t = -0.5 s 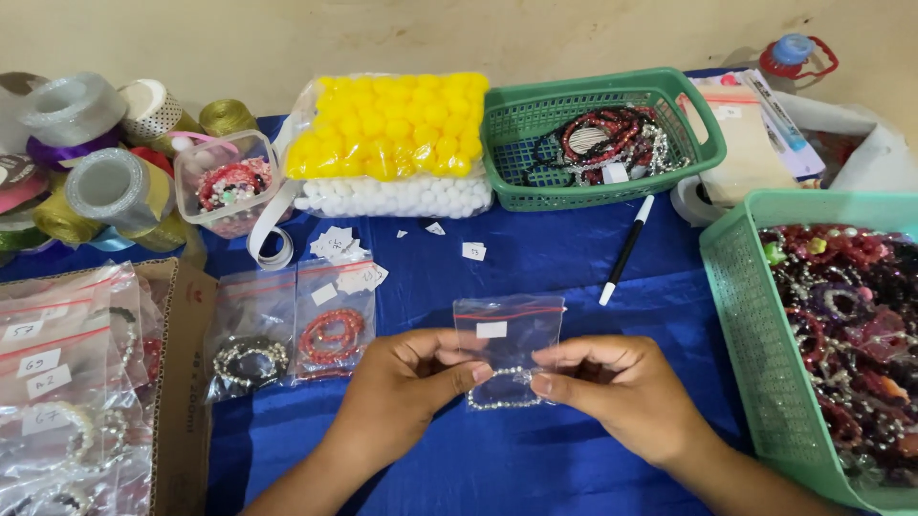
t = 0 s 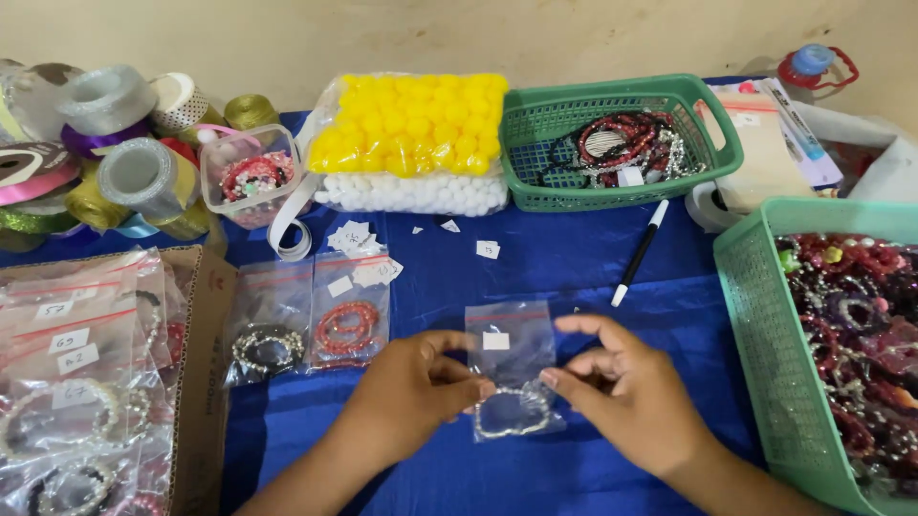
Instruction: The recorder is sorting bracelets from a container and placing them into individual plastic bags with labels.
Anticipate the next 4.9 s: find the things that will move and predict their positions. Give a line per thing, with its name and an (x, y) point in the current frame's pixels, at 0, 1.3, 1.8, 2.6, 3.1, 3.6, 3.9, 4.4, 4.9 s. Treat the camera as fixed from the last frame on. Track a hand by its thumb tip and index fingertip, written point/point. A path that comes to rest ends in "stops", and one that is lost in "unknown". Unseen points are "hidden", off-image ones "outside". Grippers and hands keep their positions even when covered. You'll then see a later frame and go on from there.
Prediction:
clear zip bag with silver bead bracelet: (512, 370) (491, 428) (495, 430) (506, 429) stops
left hand: (493, 386)/(487, 353) (478, 440)/(485, 383) (476, 441)/(475, 385) (479, 444)/(477, 394) (477, 447)/(474, 393) (478, 454)/(472, 387) (469, 423)/(467, 374) (455, 409)/(461, 373) (466, 402)/(459, 375)
right hand: (550, 381)/(556, 339) (514, 445)/(503, 376) (513, 433)/(502, 376) (514, 434)/(500, 375) (514, 442)/(493, 379) (500, 437)/(487, 377) (510, 429)/(497, 376) (543, 407)/(531, 375) (544, 404)/(538, 374)

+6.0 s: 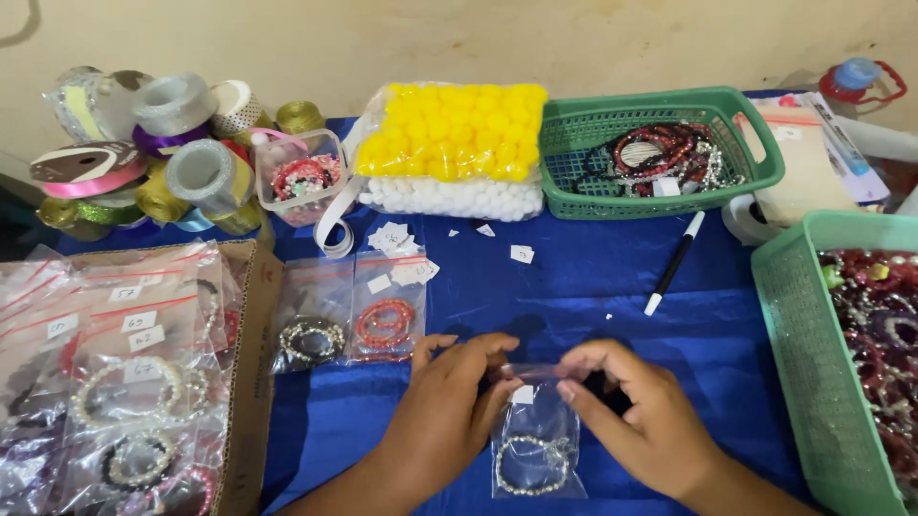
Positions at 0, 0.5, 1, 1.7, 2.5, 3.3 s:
clear zip bag with silver bead bracelet: (536, 430) (454, 356) (396, 309) (381, 307) (387, 309) (376, 308)
left hand: (513, 387)/(511, 350) (440, 327)/(421, 277) (394, 323)/(372, 270) (454, 334)/(403, 267) (461, 333)/(407, 266) (460, 340)/(398, 277)
right hand: (569, 398)/(566, 370) (484, 417)/(487, 369) (434, 351)/(424, 311) (450, 363)/(440, 311) stops

